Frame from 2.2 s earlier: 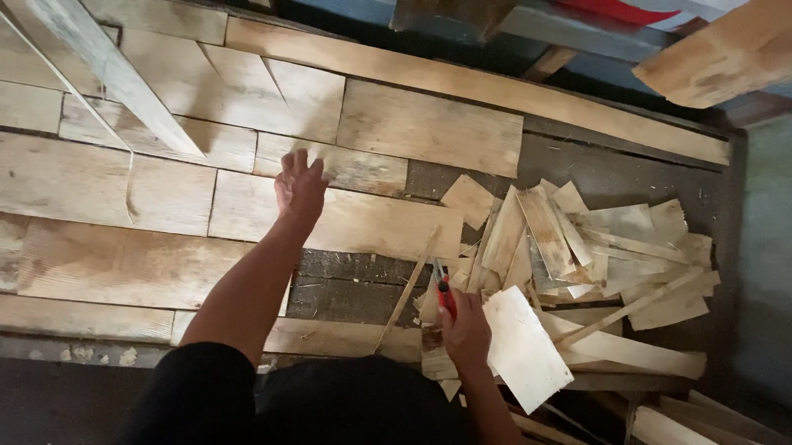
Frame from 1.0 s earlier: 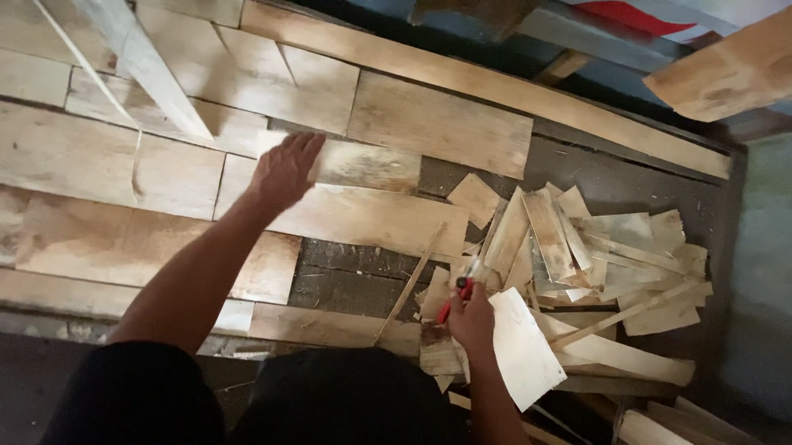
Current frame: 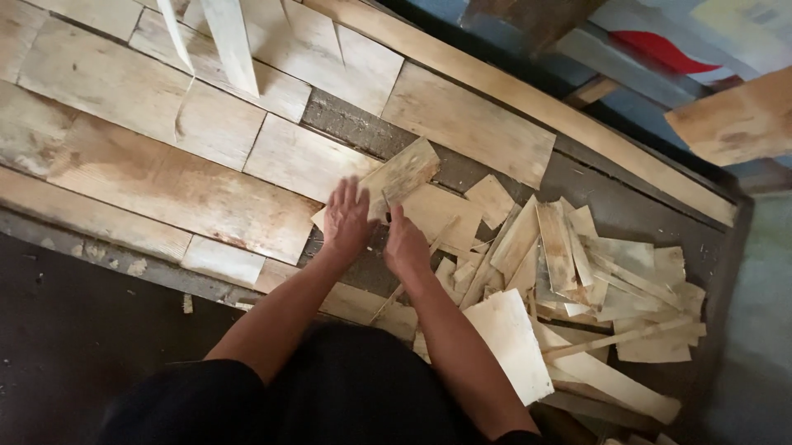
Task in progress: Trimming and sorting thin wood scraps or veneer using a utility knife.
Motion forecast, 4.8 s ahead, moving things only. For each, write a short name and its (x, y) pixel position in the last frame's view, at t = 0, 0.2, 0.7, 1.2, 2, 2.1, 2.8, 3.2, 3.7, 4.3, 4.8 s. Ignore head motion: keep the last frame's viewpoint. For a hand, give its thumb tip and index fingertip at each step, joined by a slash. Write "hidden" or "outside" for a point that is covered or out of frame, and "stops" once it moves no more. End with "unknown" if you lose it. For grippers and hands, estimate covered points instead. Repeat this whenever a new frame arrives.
red utility knife: (390, 216) (389, 215) (387, 214) (398, 234) (389, 213) (386, 212) (391, 229) (394, 235) (407, 275) (411, 290) (411, 290)
narrow dark-stained veneer rectangle: (377, 188) (378, 189) (374, 190) (378, 186) (376, 189) (374, 189) (375, 188) (376, 193) (381, 193) (406, 220) (402, 228)
left hand: (376, 221)/(361, 184) (362, 219)/(370, 200) (363, 221)/(372, 205) (364, 220)/(367, 201) (371, 217)/(369, 205) (363, 222)/(370, 201) (366, 216)/(368, 205) (368, 219)/(369, 207) (378, 222)/(366, 195) (386, 258)/(385, 208) (388, 263)/(387, 216)
right hand: (395, 235)/(395, 206) (396, 233)/(395, 204) (389, 220)/(383, 207) (404, 242)/(397, 224) (392, 225)/(392, 198) (393, 226)/(389, 196) (400, 243)/(391, 215) (403, 255)/(395, 227) (409, 293)/(417, 283) (432, 220)/(419, 218) (426, 226)/(414, 225)

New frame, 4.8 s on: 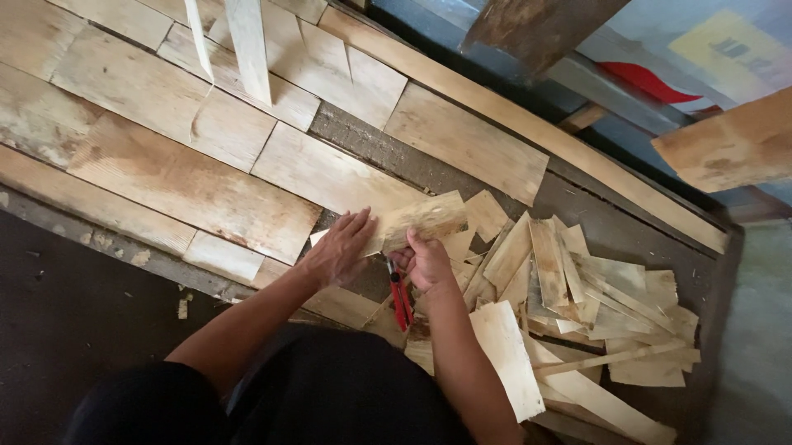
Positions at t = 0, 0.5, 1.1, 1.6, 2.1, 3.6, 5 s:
narrow dark-stained veneer rectangle: (390, 227) (390, 224) (384, 212) (392, 196) (363, 149) (373, 144) (375, 148)
left hand: (374, 261)/(375, 214) (365, 258)/(375, 208) (345, 248)/(351, 171) (325, 178)/(307, 158) (300, 131)/(306, 132) (309, 124)/(309, 118) (311, 117)/(327, 104)
right hand: (414, 227)/(402, 226) (415, 221)/(408, 219) (451, 230)/(448, 228) (448, 221)/(447, 221) (436, 183)/(439, 186) (433, 175)/(434, 173) (426, 184)/(440, 162)

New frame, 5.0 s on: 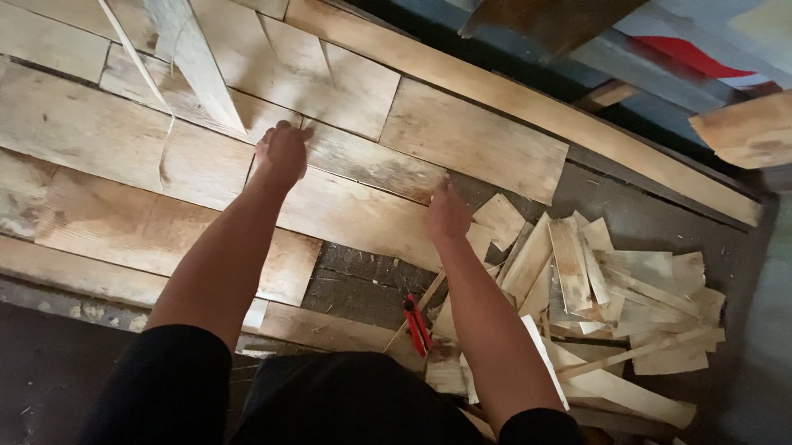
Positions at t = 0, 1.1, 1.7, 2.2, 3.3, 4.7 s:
red utility knife: (416, 321) (419, 316) (439, 326) (454, 350) (477, 355) hidden
wide pale yellow veneer sheet: (543, 357) (543, 357) (543, 357) (543, 357) (728, 377) (416, 295)
long thin wood sliver: (428, 293) (436, 287) (473, 311) (622, 326) (630, 327) (630, 327)
left hand: (297, 150)/(312, 130) (398, 313)/(390, 305) (451, 333)/(450, 327) (465, 352)/(454, 342) (469, 356)/(466, 344) (357, 328)/(356, 323)
right hand: (436, 202)/(450, 174) (428, 304)/(454, 295) (472, 325)/(480, 337) (616, 375)/(643, 370) (768, 443)/(774, 434) (474, 349)/(479, 339)

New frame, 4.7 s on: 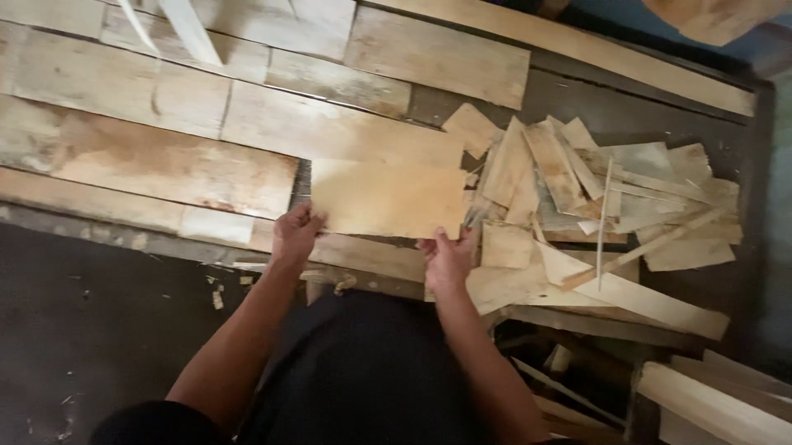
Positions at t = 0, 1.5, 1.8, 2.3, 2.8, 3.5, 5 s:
red utility knife: hidden (454, 211) (454, 211) (454, 211) (454, 211) (454, 211) (454, 235)
wide pale yellow veneer sheet: (387, 199) (367, 197) (363, 195) (357, 192) (352, 194) (352, 194) (346, 200)
left hand: (325, 214)/(325, 213) (280, 185)/(281, 181) (286, 190)/(286, 185) (288, 191)/(284, 182) (286, 192)/(280, 188) (283, 187)/(282, 185) (361, 232)/(377, 217)
right hand: (438, 227)/(444, 220) (433, 217)/(439, 213) (428, 214)/(435, 208) (420, 211)/(430, 208) (417, 213)/(426, 209) (419, 214)/(428, 210) (444, 255)/(468, 243)

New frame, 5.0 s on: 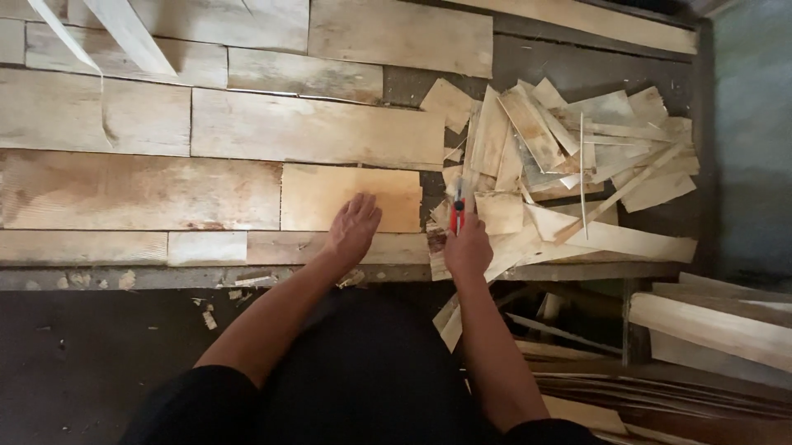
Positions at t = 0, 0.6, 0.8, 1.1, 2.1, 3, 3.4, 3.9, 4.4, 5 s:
red utility knife: (458, 210) (439, 212) (422, 210) (415, 206) (418, 205) (425, 199) (421, 240) (440, 232) (445, 194) (444, 178)
left hand: (363, 226)/(376, 208) (375, 228)/(394, 203) (376, 235)/(399, 205) (378, 233)/(398, 205) (377, 231)/(398, 204) (380, 228)/(398, 203) (380, 228)/(399, 203) (378, 228)/(398, 203) (372, 237)/(380, 208) (373, 231)/(381, 210)
right hand: (449, 232)/(469, 215) (434, 233)/(448, 200) (421, 229)/(429, 192) (414, 227)/(422, 195) (419, 225)/(425, 190) (428, 221)/(431, 190) (425, 265)/(422, 233) (435, 255)/(441, 224) (436, 211)/(432, 195) (431, 196)/(435, 193)

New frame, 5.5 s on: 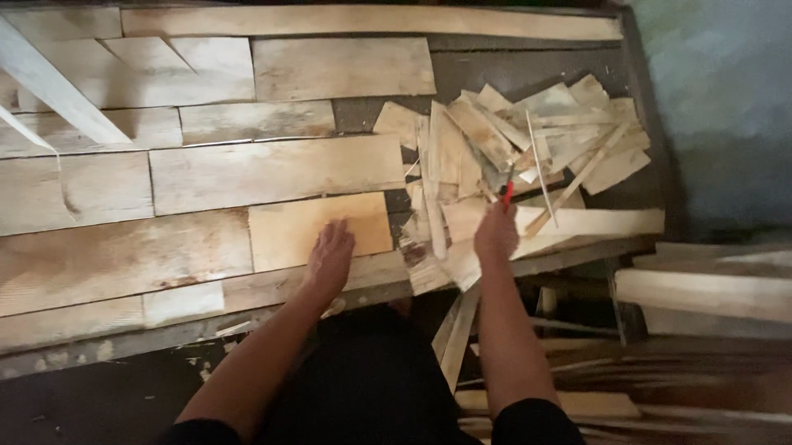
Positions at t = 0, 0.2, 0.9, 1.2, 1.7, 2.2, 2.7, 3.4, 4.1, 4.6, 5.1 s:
red utility knife: (507, 194) (553, 183) (555, 156) (560, 168) stops
small square veneer offcut: (397, 124) (397, 124) (397, 124) (397, 124) (397, 124) (397, 124) (397, 124) (397, 124) (379, 117) (397, 111) (396, 176)
brown-streaked veneer scrap: (483, 133) (483, 133) (483, 133) (474, 140) (503, 139) (533, 148) stops
long narrow pale veneer strip: (431, 187) (431, 187) (411, 183) (419, 178) (430, 177) (482, 182) (473, 148) stops
small bunch of wood splinters: hidden hidden (432, 165) (432, 165) (432, 165) (432, 165) (418, 169) (417, 169) (404, 138) (416, 129) hidden
left hand: (343, 254)/(349, 239) (347, 251)/(352, 232) (436, 245)/(416, 229) (437, 248)/(434, 229) (456, 235)/(436, 201) (484, 225)/(482, 197) (410, 240)/(403, 219) (410, 235)/(403, 206) (398, 222)/(386, 197) (390, 214)/(374, 186) (411, 196)/(403, 196)
right hand: (489, 212)/(498, 201) (530, 206)/(541, 195) (554, 167)/(558, 161) (513, 147)/(522, 128) (513, 168)/(535, 145) (513, 179)/(545, 149) (408, 180)/(404, 166) (422, 158)/(423, 151) (391, 139)/(399, 107) (406, 128)/(415, 98) (415, 190)/(406, 162)

